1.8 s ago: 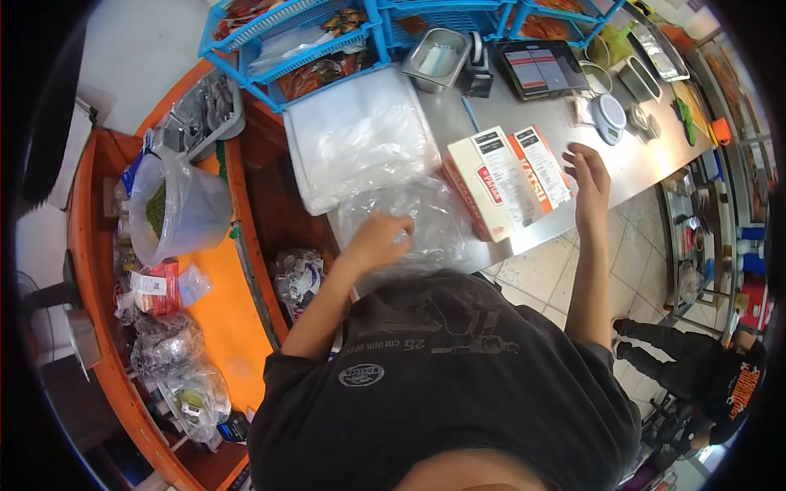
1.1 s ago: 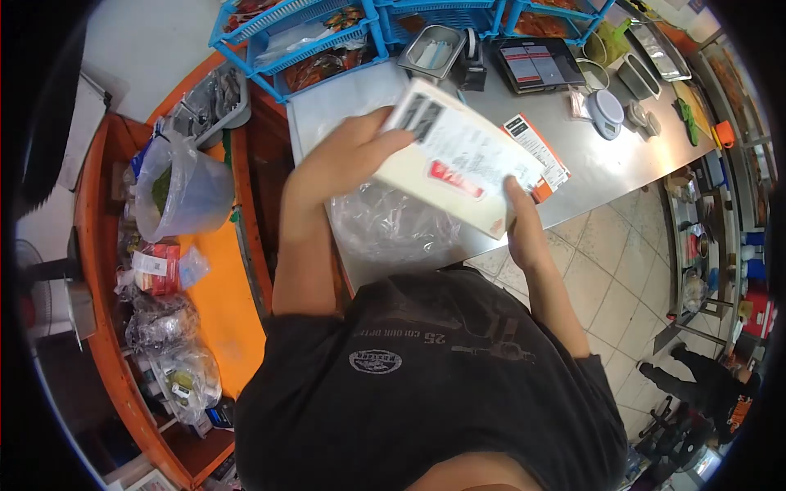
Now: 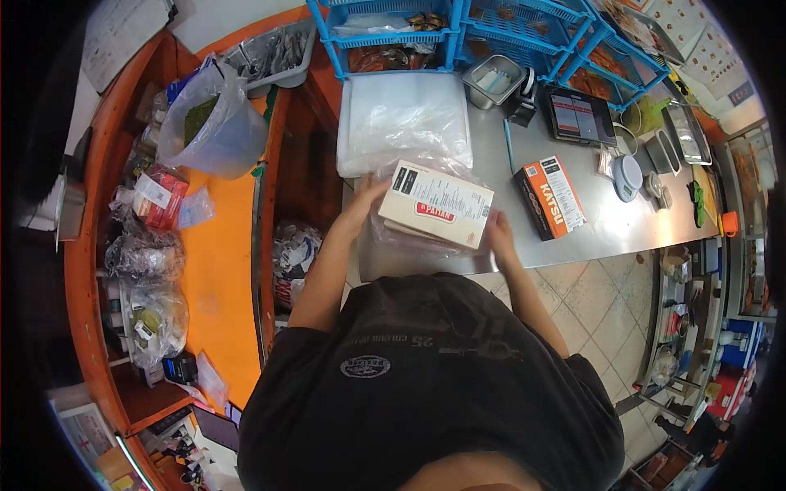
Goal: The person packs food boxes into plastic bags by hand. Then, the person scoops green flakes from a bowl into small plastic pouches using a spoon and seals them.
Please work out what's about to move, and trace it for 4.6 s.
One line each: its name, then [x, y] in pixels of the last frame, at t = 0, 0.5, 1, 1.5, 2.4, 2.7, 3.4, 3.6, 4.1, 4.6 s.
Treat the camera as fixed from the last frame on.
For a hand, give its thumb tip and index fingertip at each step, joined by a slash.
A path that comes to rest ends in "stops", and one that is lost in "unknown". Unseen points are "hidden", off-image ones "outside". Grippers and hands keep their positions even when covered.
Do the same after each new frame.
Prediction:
cream and red Si Paman food boxes: [435, 206] [435, 208] [439, 209] [437, 210] [412, 237] [422, 242] [435, 249] [437, 239] [462, 147] [425, 168]
clear plastic bag: [430, 215] [431, 213] [435, 217] [431, 206] [406, 224] [393, 234] [427, 229] [429, 216] [448, 127] [413, 168]
left hand: [386, 176]/[387, 175] [399, 202]/[387, 189] [405, 206]/[388, 189] [329, 163]/[324, 156] [391, 199]/[364, 200] [419, 264]/[400, 176] [447, 255]/[465, 251] [451, 242]/[455, 247] [397, 57]/[421, 79] [420, 153]/[419, 137]
right hand: [486, 216]/[485, 209] [487, 220]/[484, 221] [492, 222]/[486, 209] [537, 209]/[542, 202] [455, 225]/[457, 187] [391, 229]/[392, 226] [381, 188]/[382, 187] [420, 161]/[423, 160] [478, 164]/[509, 128] [444, 187]/[435, 177]

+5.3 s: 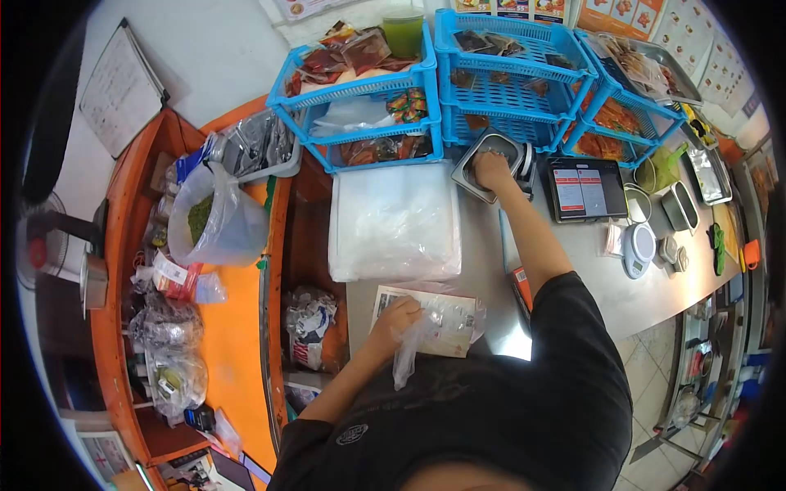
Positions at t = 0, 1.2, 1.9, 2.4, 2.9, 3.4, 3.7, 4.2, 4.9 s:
cream and red Si Paman food boxes: [425, 322] [423, 324] [419, 328] [425, 328] [424, 327] [423, 324] [412, 325] [425, 334] [278, 358]
clear plastic bag: [425, 325] [419, 334] [413, 324] [408, 325] [409, 324] [410, 329] [402, 329] [413, 333] [265, 354]
left hand: [421, 326]/[421, 317] [410, 340]/[413, 329] [410, 327]/[409, 316] [411, 336]/[414, 328] [409, 336]/[411, 327] [412, 344]/[414, 337] [409, 338]/[413, 333] [403, 353]/[396, 324] [251, 366]/[245, 357]
right hand: [480, 168]/[481, 165] [433, 329]/[430, 324] [434, 348]/[431, 338] [422, 350]/[422, 344] [423, 344]/[422, 341] [420, 344]/[422, 340] [432, 352]/[429, 351] [485, 319]/[486, 313] [346, 330]/[352, 334]

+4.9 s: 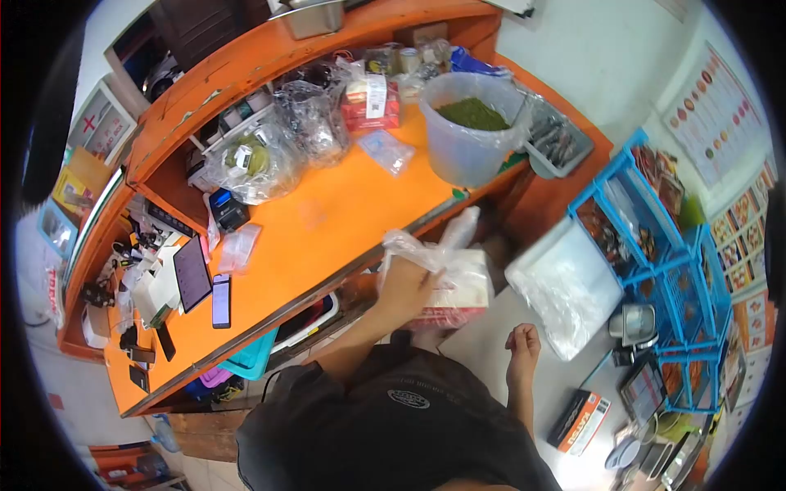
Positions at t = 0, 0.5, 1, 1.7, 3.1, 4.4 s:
cream and red Si Paman food boxes: [445, 285] [356, 230] [272, 185] [241, 248] [447, 137] [455, 125]
clear plastic bag: [440, 270] [345, 219] [257, 183] [219, 243] [448, 130] [455, 124]
plastic tub of green flakes: [472, 126] [471, 127] [457, 134] [352, 166] [354, 176] [354, 176]
bagged red food box with receipt: [371, 102] [371, 102] [371, 102] [371, 102] [385, 99] [432, 86]
left hand: [442, 273]/[438, 258] [339, 207]/[340, 208] [246, 173]/[246, 172] [193, 238]/[190, 230] [389, 64]/[388, 60] [458, 139]/[477, 129]
right hand: [519, 327]/[516, 333] [505, 127]/[510, 140] [505, 148]/[503, 149] [403, 163]/[403, 166] [500, 310]/[503, 315] [502, 310]/[507, 315]

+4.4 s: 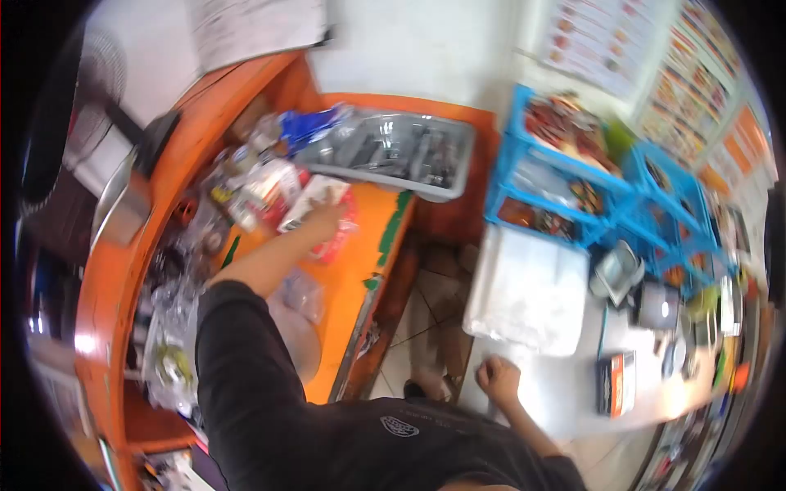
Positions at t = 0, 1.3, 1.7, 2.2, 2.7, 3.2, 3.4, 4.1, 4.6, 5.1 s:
clear plastic bag: hidden [569, 313] [562, 311] [567, 316] [559, 317] [589, 341] [657, 388] [577, 398] [563, 394] [575, 422]
left hand: [334, 230]/[346, 204] [541, 334]/[545, 317] [525, 324]/[528, 317] [521, 310]/[526, 302] [517, 310]/[521, 302] [525, 318]/[521, 277] [532, 330]/[511, 267] [547, 373]/[546, 365] [537, 368]/[535, 358] [557, 422]/[555, 418]
right hand: [483, 366]/[490, 367] [519, 300]/[527, 294] [525, 301]/[527, 297] [531, 304]/[532, 301] [526, 311]/[527, 302] [604, 287]/[602, 286] [697, 338]/[678, 338] [603, 416]/[592, 373] [583, 390]/[575, 388] [557, 407]/[547, 411]

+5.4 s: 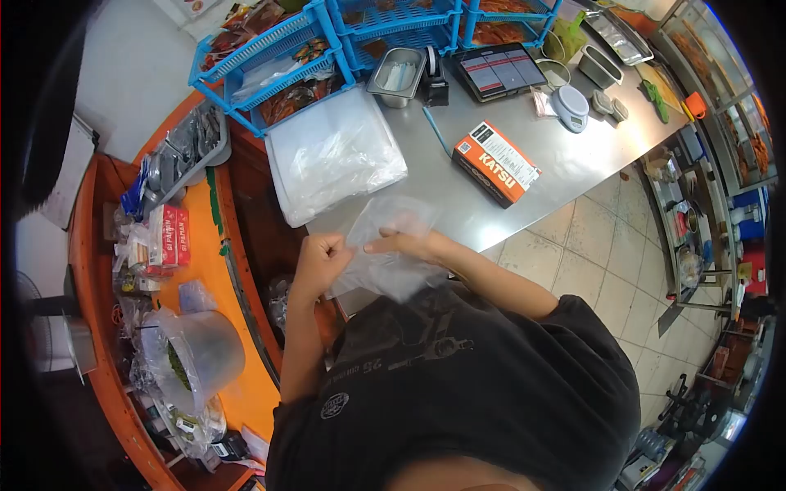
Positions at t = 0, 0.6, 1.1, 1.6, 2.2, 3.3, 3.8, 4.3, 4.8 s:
orange Katsu food box: [496, 163] [496, 163] [496, 163] [496, 163] [496, 163] [496, 161] [498, 170] [499, 164] [377, 182]
clear plastic bag: [391, 245] [349, 200] [372, 252] [383, 203] [391, 232] [390, 212] [390, 212] [390, 212] [386, 237]
small clear-wrapped utensil packet: hidden hidden hidden hidden hidden [268, 76] [261, 107] [338, 141] hidden
left hand: [347, 252]/[326, 260] [250, 249]/[247, 250] [269, 265]/[288, 265] [357, 205]/[356, 199] [377, 241]/[364, 215] [272, 81]/[264, 83] [265, 115]/[262, 116] [366, 194]/[368, 195] [362, 259]/[372, 256]
right hand: [374, 240]/[378, 233] [452, 164]/[455, 161] [423, 193]/[407, 227] [374, 180]/[378, 159] [431, 240]/[410, 197] [451, 139]/[450, 135] [485, 188]/[503, 135] [482, 173]/[501, 128] [389, 217]/[374, 144]

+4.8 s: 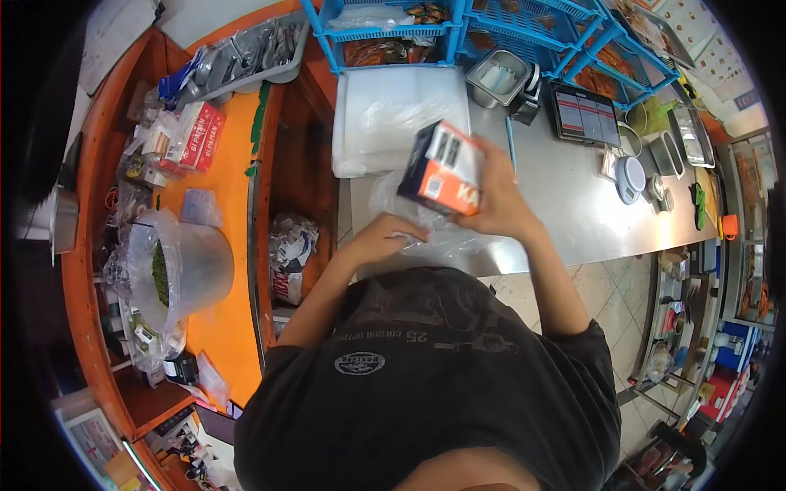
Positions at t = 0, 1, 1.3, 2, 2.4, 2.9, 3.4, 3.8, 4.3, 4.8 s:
orange Katsu food box: [445, 169] [454, 222] [454, 221] [447, 231] [445, 238] [423, 253] [426, 254] [427, 254] [415, 192] [412, 215]
clear plastic bag: [436, 227] [449, 223] [456, 227] [463, 235] [442, 246] [436, 242] [430, 252] [399, 219] [383, 152] [395, 237]
left hand: [407, 241]/[418, 241] [430, 223]/[418, 207] [434, 231]/[421, 208] [386, 245]/[389, 214] [345, 234]/[361, 228] [381, 247]/[373, 239] [426, 262]/[439, 208] [431, 261]/[437, 251] [417, 124]/[411, 136] [432, 191]/[420, 184]
right hand: [459, 214]/[478, 140] [482, 207]/[497, 181] [499, 203]/[494, 202] [548, 230]/[556, 223] [552, 239]/[548, 229] [484, 277]/[508, 158] [321, 294]/[322, 287] [383, 139]/[387, 144] [432, 203]/[466, 153] [409, 186]/[389, 181]

